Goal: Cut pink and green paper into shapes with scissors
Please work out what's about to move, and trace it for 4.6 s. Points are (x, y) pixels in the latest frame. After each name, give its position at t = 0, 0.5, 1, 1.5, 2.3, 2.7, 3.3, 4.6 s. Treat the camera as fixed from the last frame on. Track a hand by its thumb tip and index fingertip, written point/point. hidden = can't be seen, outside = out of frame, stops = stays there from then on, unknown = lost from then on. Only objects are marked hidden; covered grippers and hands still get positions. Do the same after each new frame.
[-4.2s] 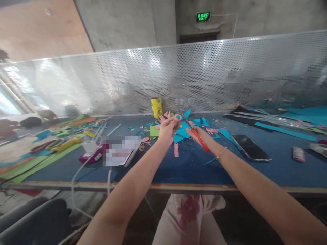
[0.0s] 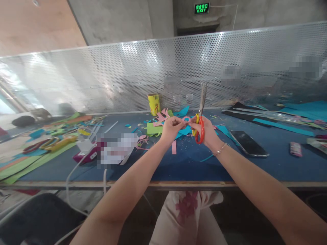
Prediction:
red and yellow scissors: (200, 117) (202, 117) (202, 117) (201, 118) (200, 116) (203, 116) (193, 126) (191, 130)
pink paper cutout with blue circle: (186, 120) (187, 120) (186, 119) (186, 120) (186, 120) (188, 120) (176, 113) (176, 113)
left hand: (188, 122)/(184, 124) (188, 123)/(184, 125) (187, 122)/(183, 123) (187, 122)/(183, 123) (187, 122)/(183, 123) (189, 124)/(185, 124) (176, 116)/(174, 118) (178, 117)/(175, 118)
right hand: (188, 122)/(192, 121) (189, 123)/(194, 121) (188, 123)/(194, 121) (187, 124)/(193, 122) (188, 122)/(192, 122) (190, 121)/(194, 121) (184, 128)/(190, 130) (181, 131)/(188, 135)

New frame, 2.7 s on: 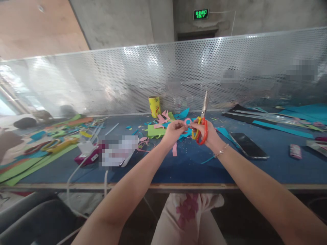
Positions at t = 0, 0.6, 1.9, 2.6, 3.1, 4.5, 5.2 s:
red and yellow scissors: (203, 118) (193, 128) (192, 132) (191, 132) (191, 132) (202, 119) (202, 119)
pink paper cutout with blue circle: (188, 122) (176, 115) (177, 115) (178, 115) (178, 115) (187, 119) (188, 121)
left hand: (189, 126)/(186, 126) (177, 119)/(175, 120) (179, 120)/(175, 120) (179, 119)/(176, 120) (179, 119)/(176, 119) (187, 124)/(184, 124) (188, 125)/(184, 126)
right hand: (190, 124)/(194, 123) (184, 130)/(190, 132) (182, 133)/(189, 137) (182, 133)/(188, 136) (182, 134)/(189, 137) (190, 123)/(194, 122) (189, 123)/(194, 122)

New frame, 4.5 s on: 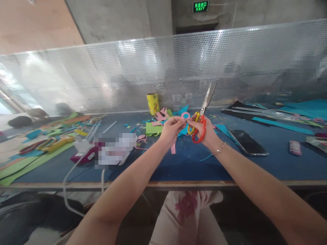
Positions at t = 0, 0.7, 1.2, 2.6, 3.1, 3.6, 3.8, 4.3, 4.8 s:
red and yellow scissors: (201, 116) (201, 116) (201, 117) (200, 116) (200, 116) (201, 116) (201, 115) (197, 119) (189, 129)
pink paper cutout with blue circle: (185, 116) (187, 118) (183, 116) (185, 117) (186, 117) (185, 118) (185, 118) (180, 116) (173, 112)
left hand: (186, 121)/(183, 121) (187, 122)/(183, 123) (185, 120)/(180, 122) (186, 122)/(182, 123) (186, 122)/(183, 123) (186, 122)/(182, 123) (186, 123)/(182, 123) (183, 119)/(179, 120) (176, 116)/(172, 116)
right hand: (188, 120)/(193, 119) (187, 120)/(193, 119) (188, 120)/(194, 120) (188, 122)/(192, 120) (187, 121)/(191, 121) (189, 120)/(193, 120) (188, 120)/(193, 120) (186, 122)/(192, 124) (180, 133)/(188, 134)

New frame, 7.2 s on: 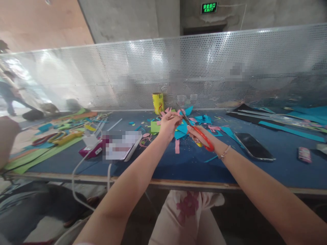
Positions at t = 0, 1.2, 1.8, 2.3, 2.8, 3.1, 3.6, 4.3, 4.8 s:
red and yellow scissors: (195, 130) (195, 130) (194, 128) (194, 126) (206, 116) stops
pink paper cutout with blue circle: (181, 113) (181, 113) (181, 113) (181, 112) (191, 118) (190, 118) (191, 118) (191, 119) (192, 121)
left hand: (183, 117)/(179, 117) (181, 118)/(178, 117) (182, 116)/(179, 117) (182, 116)/(179, 117) (192, 122)/(187, 122) (192, 122)/(187, 122) (192, 122)/(188, 122) (192, 123)/(190, 121) (192, 124)/(191, 124)
right hand: (186, 127)/(192, 135) (185, 128)/(193, 135) (184, 130)/(193, 135) (187, 126)/(191, 134) (193, 121)/(198, 121) stops

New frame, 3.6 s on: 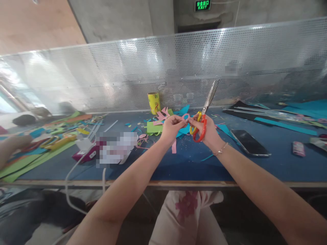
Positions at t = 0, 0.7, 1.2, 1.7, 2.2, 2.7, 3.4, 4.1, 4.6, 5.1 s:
red and yellow scissors: (203, 114) (203, 115) (203, 115) (202, 115) (202, 117) (203, 121) (198, 118) (201, 115) (202, 116) (194, 123)
pink paper cutout with blue circle: (186, 117) (186, 118) (187, 120) (186, 119) (186, 124) (186, 125) (179, 115) (187, 121) (188, 120) (170, 111)
left hand: (187, 121)/(183, 122) (188, 122)/(186, 120) (187, 123)/(186, 123) (187, 123)/(186, 122) (186, 125)/(190, 126) (187, 126)/(190, 127) (181, 118)/(179, 118) (189, 127)/(186, 123) (189, 124)/(187, 122) (173, 113)/(170, 114)
right hand: (189, 119)/(194, 118) (189, 119)/(194, 117) (189, 119)/(194, 119) (188, 120)/(193, 120) (188, 121)/(194, 121) (191, 122)/(197, 121) (189, 123)/(193, 122) (188, 121)/(193, 121) (189, 121)/(193, 121) (185, 123)/(192, 128)

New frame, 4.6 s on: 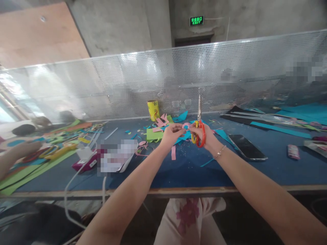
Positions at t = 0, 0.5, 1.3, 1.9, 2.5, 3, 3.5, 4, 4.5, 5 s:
red and yellow scissors: (199, 122) (192, 129) (189, 135) stops
pink paper cutout with blue circle: (186, 127) (169, 118) (174, 120) stops
left hand: (187, 131)/(185, 129) (172, 120)/(169, 121) (177, 122)/(174, 124) stops
right hand: (187, 128)/(191, 127) (184, 130)/(191, 134) (179, 136)/(187, 139) (179, 136)/(187, 139) (179, 136)/(187, 139) (180, 135)/(186, 139) (180, 133)/(185, 140) stops

